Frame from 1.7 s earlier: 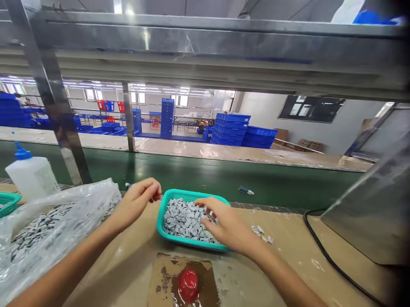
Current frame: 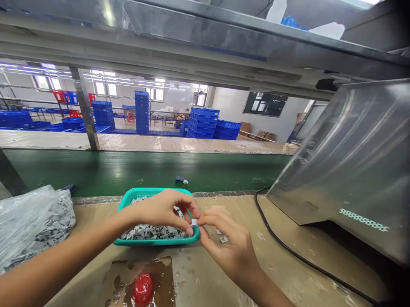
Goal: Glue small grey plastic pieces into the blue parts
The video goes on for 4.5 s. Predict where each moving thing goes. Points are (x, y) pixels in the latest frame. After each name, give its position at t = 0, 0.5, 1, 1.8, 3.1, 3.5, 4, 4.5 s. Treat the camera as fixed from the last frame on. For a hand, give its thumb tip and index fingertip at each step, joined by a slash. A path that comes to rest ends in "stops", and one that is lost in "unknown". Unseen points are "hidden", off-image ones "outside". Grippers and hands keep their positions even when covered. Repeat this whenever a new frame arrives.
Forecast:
blue plastic part with white tip: (181, 180) (172, 183) (151, 174) (75, 277) (70, 215) (95, 180) (65, 189) (65, 189)
small grey plastic piece: (194, 223) (174, 284) (169, 287) (155, 253) hidden hidden hidden hidden
left hand: (192, 218)/(197, 209) (178, 180)/(177, 178) (164, 178)/(164, 172) (142, 257)/(133, 249) (113, 196)/(124, 198) (120, 178)/(124, 180) (124, 195)/(129, 191) (125, 193)/(128, 196)
right hand: (205, 222)/(198, 226) (186, 280)/(176, 291) (179, 281)/(168, 294) (167, 255)/(155, 264) (183, 219)/(175, 224) (178, 216)/(171, 216) (171, 210)/(168, 213) (170, 217)/(168, 219)

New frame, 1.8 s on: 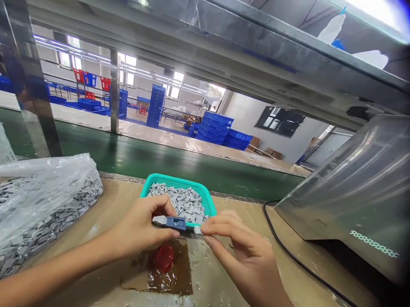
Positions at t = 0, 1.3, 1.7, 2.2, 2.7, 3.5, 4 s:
blue plastic part with white tip: (172, 223) (157, 178) (150, 157) (131, 158) stops
left hand: (180, 232)/(172, 224) (151, 176)/(159, 180) (151, 162)/(152, 166) (145, 180)/(149, 178) (146, 179)/(147, 182) stops
right hand: (208, 233)/(200, 238) (200, 212)/(193, 215) (197, 209)/(190, 207) (194, 201)/(189, 203) (193, 206)/(190, 209) (194, 204)/(188, 204) (193, 204)/(192, 206)

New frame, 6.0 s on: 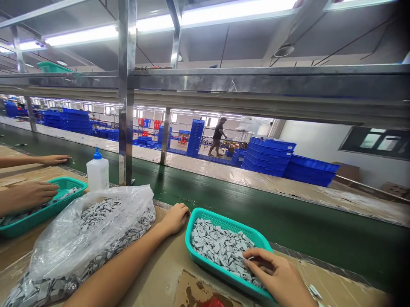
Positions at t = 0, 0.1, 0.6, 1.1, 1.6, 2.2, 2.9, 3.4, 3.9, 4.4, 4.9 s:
small grey plastic piece: hidden hidden hidden hidden hidden hidden (249, 251) outside outside outside outside
left hand: (190, 216)/(189, 216) (190, 216)/(189, 215) (190, 216)/(189, 214) (189, 216)/(189, 215) (190, 217)/(190, 217) (255, 244)/(252, 244) (248, 253)/(246, 245) (212, 232)/(215, 232) (210, 232)/(214, 235) stops

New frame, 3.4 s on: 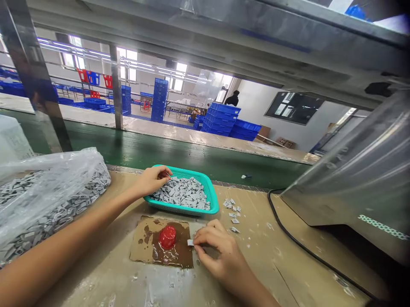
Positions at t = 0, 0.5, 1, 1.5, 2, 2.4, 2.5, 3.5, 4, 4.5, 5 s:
blue plastic part with white tip: (247, 177) (247, 177) (247, 177) (247, 177) (247, 177) (247, 177) (247, 177) (197, 168) (196, 145) (172, 174) (167, 192)
small grey plastic piece: (190, 242) (188, 245) (189, 245) (189, 246) (190, 249) (191, 247) (190, 247) (192, 252) (190, 252) (187, 252) (184, 192)
left hand: (169, 178)/(171, 179) (167, 179)/(171, 181) (166, 178)/(170, 181) (165, 178)/(170, 181) (171, 174)/(172, 179) (170, 176)/(173, 178) (169, 176)/(173, 177) (198, 168)/(198, 164) (189, 149)/(187, 144) (173, 185)/(178, 166) (179, 202)/(182, 197)
right hand: (199, 243)/(194, 251) (196, 244)/(191, 251) (197, 244)/(192, 252) (199, 246)/(198, 256) (199, 247)/(198, 257) (200, 247)/(198, 254) (200, 247)/(198, 254) (195, 246)/(196, 254) (193, 246)/(202, 257) (198, 247)/(194, 256) (194, 196)/(184, 194)

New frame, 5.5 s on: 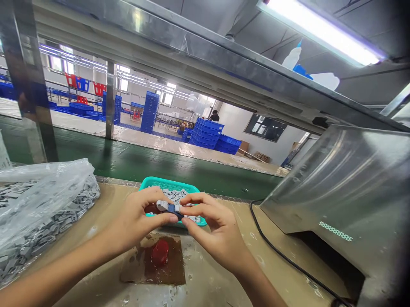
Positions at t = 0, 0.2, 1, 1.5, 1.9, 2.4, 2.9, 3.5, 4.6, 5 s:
blue plastic part with white tip: (172, 209) (174, 208) (159, 184) (164, 185) (139, 171) (130, 163) (122, 167) (131, 162) stops
blue plastic part with white tip: hidden hidden hidden hidden hidden (215, 176) (215, 176) (215, 176) (179, 176) (172, 153)
small grey plastic piece: hidden hidden hidden hidden hidden hidden hidden (177, 186) (186, 258) (184, 262)
left hand: (179, 216)/(176, 215) (179, 215)/(174, 215) (168, 189)/(175, 184) (168, 188)/(178, 179) (140, 170)/(146, 166) (130, 163)/(135, 161) (130, 164)/(130, 164) (180, 188)/(179, 187) (188, 169)/(186, 173) (170, 152)/(175, 155)
right hand: (186, 217)/(179, 215) (183, 218)/(181, 217) (169, 203)/(162, 201) (170, 206)/(181, 174) (184, 202)/(178, 200) (191, 204)/(180, 200) (189, 195)/(184, 194) (183, 186)/(179, 185) (192, 259)/(187, 266) (192, 259)/(184, 270)

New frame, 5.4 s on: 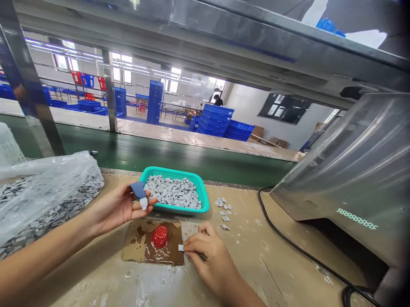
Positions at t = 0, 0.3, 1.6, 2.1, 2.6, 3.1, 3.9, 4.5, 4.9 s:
blue plastic part with white tip: (140, 193) (137, 204) (146, 214) (143, 188) (147, 179) (133, 150) (128, 151) stops
small grey plastic piece: (181, 247) (185, 231) (161, 218) (154, 197) hidden hidden hidden hidden hidden
left hand: (141, 179)/(146, 186) (153, 199)/(149, 201) (158, 223)/(161, 209) (154, 190)/(165, 189) (147, 183)/(155, 183) (140, 159)/(140, 158) (137, 173)/(140, 168) (168, 195)/(175, 194) (173, 188)/(178, 189)
right hand: (189, 243)/(180, 253) (194, 228)/(187, 234) (167, 230)/(160, 225) (166, 207)/(160, 199) (188, 190)/(187, 179) (188, 194)/(179, 195) (191, 195)/(184, 196) (180, 197)/(176, 190) (184, 192)/(176, 192)

